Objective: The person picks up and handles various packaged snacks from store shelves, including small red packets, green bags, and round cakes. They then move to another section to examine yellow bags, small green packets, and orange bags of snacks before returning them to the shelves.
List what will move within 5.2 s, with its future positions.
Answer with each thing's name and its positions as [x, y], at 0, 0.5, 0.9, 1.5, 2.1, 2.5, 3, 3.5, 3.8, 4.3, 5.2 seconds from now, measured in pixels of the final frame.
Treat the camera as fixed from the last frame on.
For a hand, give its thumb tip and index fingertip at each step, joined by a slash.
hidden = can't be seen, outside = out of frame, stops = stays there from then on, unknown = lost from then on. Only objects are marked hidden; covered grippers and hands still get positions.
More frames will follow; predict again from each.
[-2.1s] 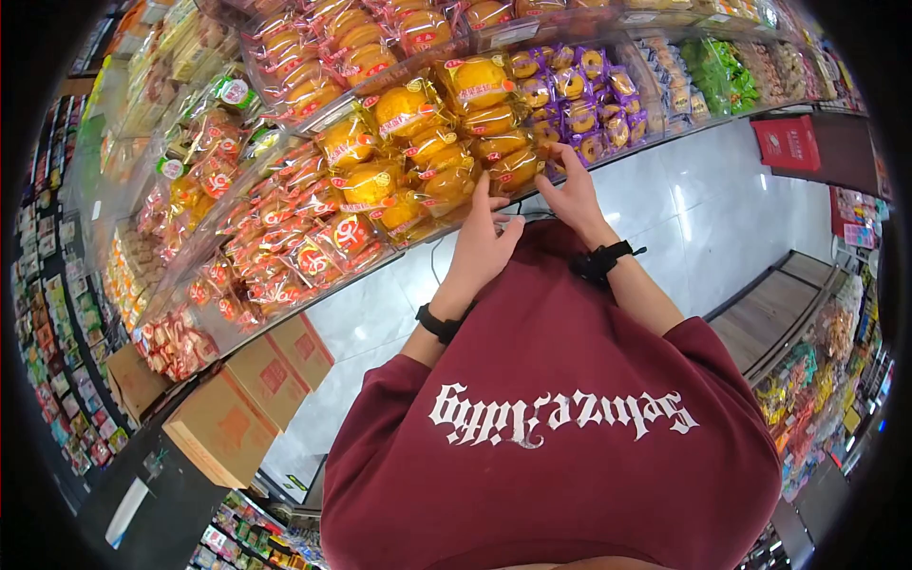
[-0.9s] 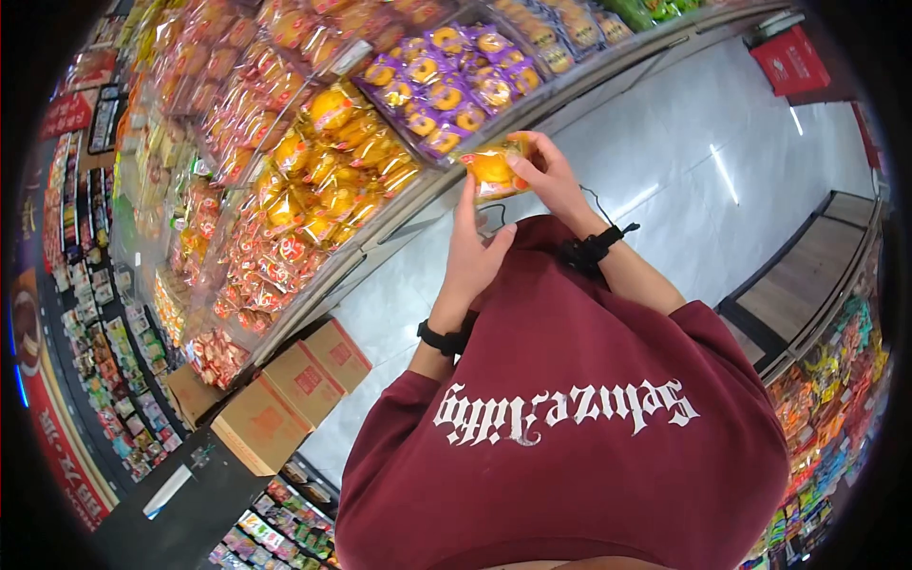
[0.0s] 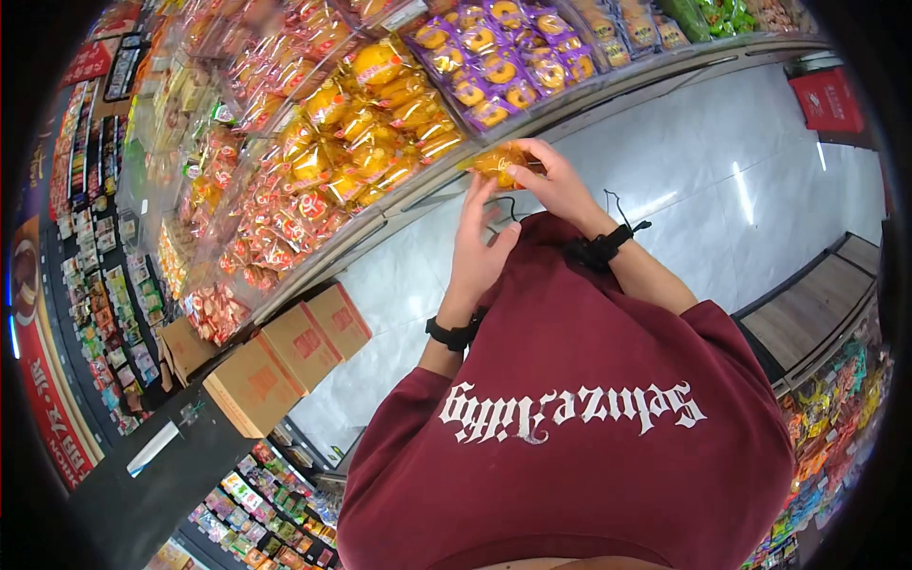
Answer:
round cake in yellow wrapper: [502, 164] [421, 129] stops
round cake in yellow wrapper: [372, 157] [372, 157] [372, 157] [372, 157] [379, 168] [367, 174] [370, 237] [381, 241] [395, 244] [416, 243] [373, 159]
left hand: [513, 224]/[493, 177] [418, 205]/[413, 163] [395, 194]/[390, 162] [372, 189]/[342, 182] [398, 191]/[356, 188] [375, 192]/[341, 187] [343, 243]/[365, 234] [330, 255]/[360, 258] [374, 259]/[374, 241] [396, 254]/[392, 245] [342, 207]/[338, 177]
right hand: [513, 168]/[506, 148] [441, 131]/[446, 105] [439, 126]/[450, 104] [409, 152]/[396, 124] [408, 194]/[388, 140] [388, 201]/[371, 144] [373, 251]/[360, 219] [377, 247]/[385, 238] [409, 253]/[389, 241] [435, 251]/[435, 225] [378, 174]/[397, 160]

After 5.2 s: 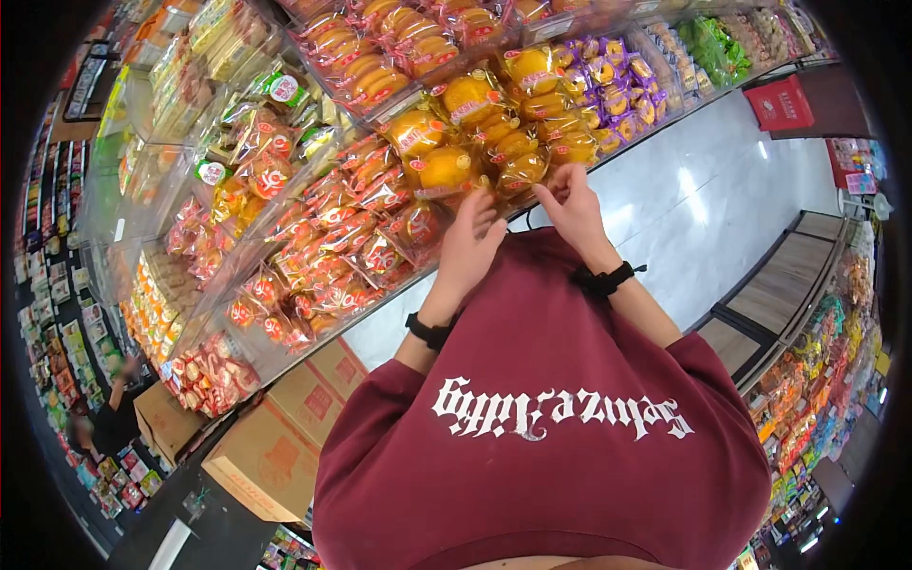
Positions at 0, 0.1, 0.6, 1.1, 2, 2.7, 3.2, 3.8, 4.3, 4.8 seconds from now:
round cake in yellow wrapper: [443, 170] [443, 170] [443, 170] [468, 211] [528, 239] [455, 167] [458, 178] [440, 165] stops
left hand: [501, 224]/[480, 189] [483, 226]/[472, 201] [439, 216]/[402, 186] [478, 247]/[448, 231] [543, 284]/[513, 271] [447, 214]/[407, 180] [415, 227]/[403, 188] [450, 217]/[410, 181] [504, 278]/[484, 260] [463, 314]/[450, 303]
right hand: [538, 189]/[555, 175] [534, 192]/[553, 189] [473, 220]/[472, 177] [502, 235]/[495, 180] [566, 241]/[557, 219] [476, 204]/[495, 148] [464, 213]/[491, 164] [460, 213]/[447, 190] [500, 249]/[492, 242] [481, 292]/[474, 291]

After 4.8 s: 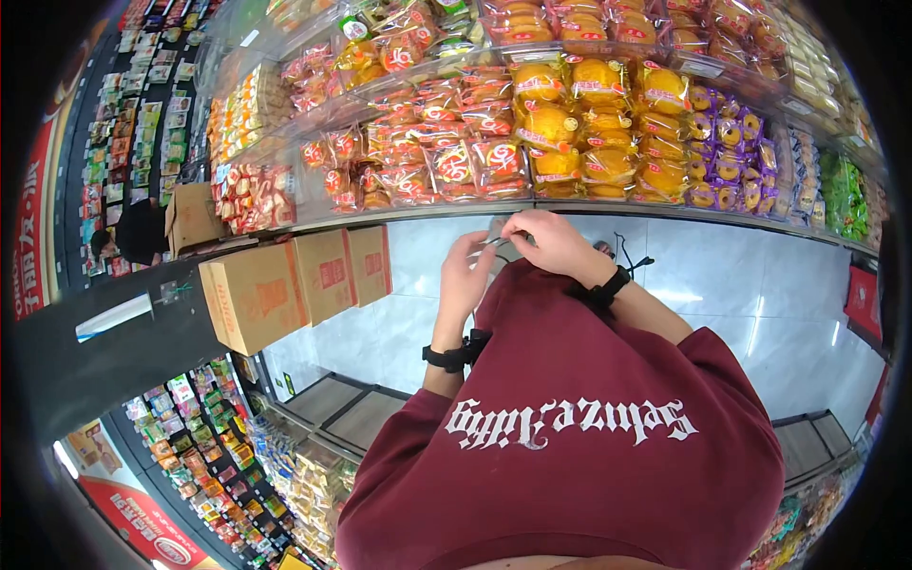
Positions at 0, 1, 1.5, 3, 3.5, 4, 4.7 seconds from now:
round cake in red wrapper: [453, 167] [394, 189] [389, 191] [457, 165] stops
round cake in red wrapper: [336, 184] [336, 184] [336, 184] [336, 184] [337, 181] [344, 194] [380, 243]
left hand: [490, 248]/[485, 234] [370, 192]/[375, 188] [377, 197]/[391, 194] [347, 191]/[349, 179] [333, 196]/[316, 176] [318, 207]/[312, 186] [346, 234]/[357, 234]
right hand: [515, 238]/[510, 233] [400, 204]/[402, 177] [386, 210]/[382, 190] [405, 191]/[421, 191] [340, 203]/[350, 179] [345, 205]/[357, 194] [387, 226]/[398, 222]

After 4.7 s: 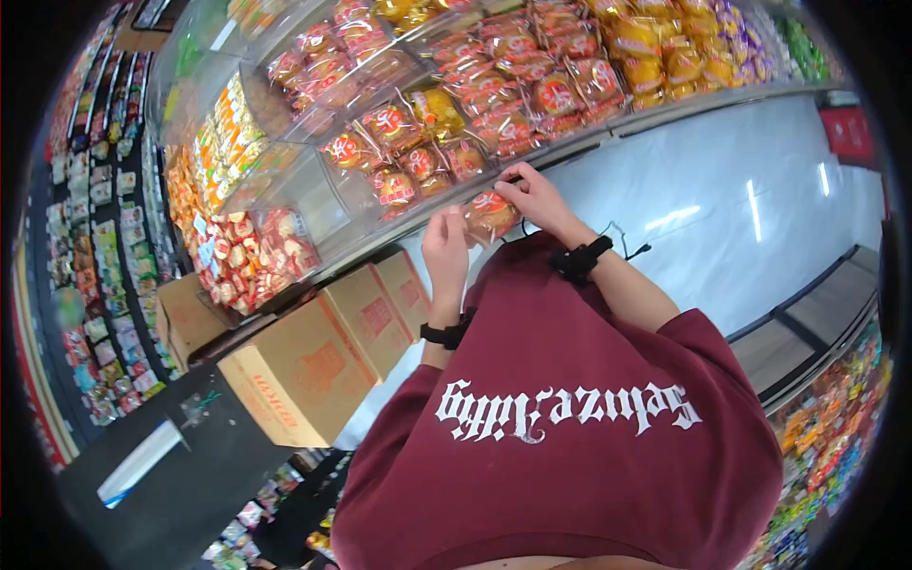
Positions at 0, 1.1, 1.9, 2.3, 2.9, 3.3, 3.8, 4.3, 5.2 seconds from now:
round cake in red wrapper: [487, 215] [380, 179] hidden hidden hidden hidden hidden hidden hidden
orange and black snack bag: hidden hidden hidden hidden [682, 500] [682, 500] [682, 500] [674, 507] [719, 484]
left hand: [454, 210]/[462, 210] [371, 210]/[359, 188] [494, 241]/[501, 229] [607, 415]/[619, 409] [637, 493]/[643, 493] [683, 475]/[686, 474] [700, 496]/[703, 492] [696, 514]/[698, 513] [733, 507]/[731, 505]
right hand: [498, 186]/[501, 182] [404, 205]/[406, 194] [536, 301]/[538, 290] [606, 388]/[613, 378] [635, 453]/[638, 448] [661, 469]/[662, 465] [689, 511]/[689, 518] [676, 528]/[665, 536] [722, 511]/[718, 513]

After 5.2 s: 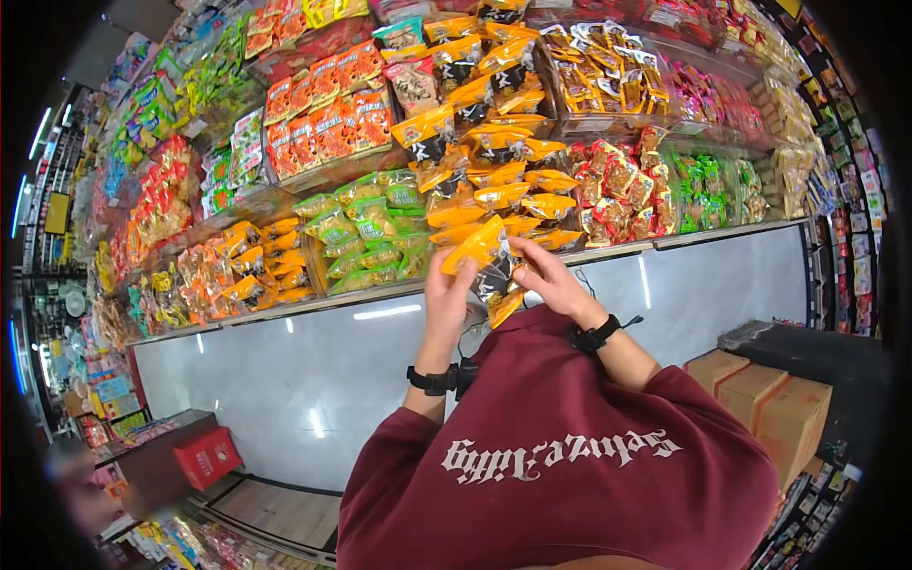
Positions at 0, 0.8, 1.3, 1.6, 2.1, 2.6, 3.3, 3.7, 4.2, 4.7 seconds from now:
orange and black snack bag: [487, 264] [579, 258] [618, 217] [589, 173] [566, 138] stops
orange and black snack bag: [426, 134] [426, 134] [426, 134] [426, 134] [426, 134] [429, 134] [553, 264] [587, 301] [523, 270] [507, 184]
left hand: [471, 262]/[463, 244] [593, 260]/[602, 250] [672, 263]/[670, 228] [616, 229]/[597, 191] [519, 187]/[503, 161] [437, 160]/[417, 157] [541, 277]/[566, 274] [583, 322]/[577, 305] [532, 308]/[510, 292] [485, 242]/[482, 196]
right hand: [512, 274]/[507, 242] [645, 303]/[646, 272] [638, 223]/[617, 223] [613, 193]/[608, 179] [567, 184]/[584, 162] [554, 195]/[559, 185] [602, 266]/[589, 242] [629, 292]/[602, 280] [553, 274]/[543, 274] [527, 218]/[538, 198]

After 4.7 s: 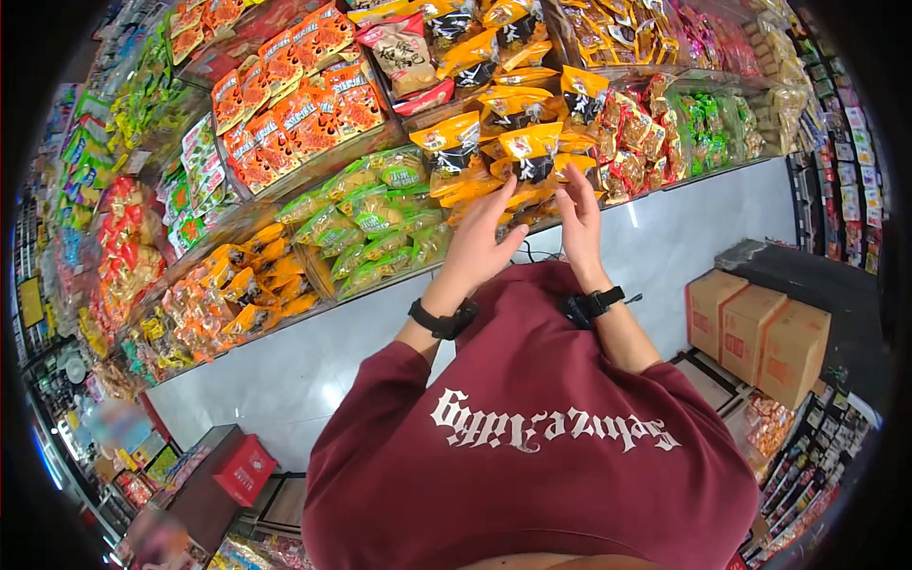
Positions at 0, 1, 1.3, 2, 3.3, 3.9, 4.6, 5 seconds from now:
green snack packet: [378, 214] [378, 214] [378, 214] [362, 218] [552, 286] [502, 280] [365, 212] [366, 217]
left hand: [522, 230]/[511, 177] [478, 303]/[468, 291] [407, 285]/[398, 276] [382, 256]/[348, 221] [540, 309]/[517, 268] [489, 316]/[468, 289] [333, 271]/[321, 240] [310, 253]/[296, 227]
right hand: [558, 193]/[565, 168] [460, 289]/[451, 281] [457, 266]/[450, 259] [381, 255]/[387, 209] [568, 299]/[546, 262] [510, 308]/[484, 280] [392, 223]/[397, 199] [391, 241]/[386, 237]

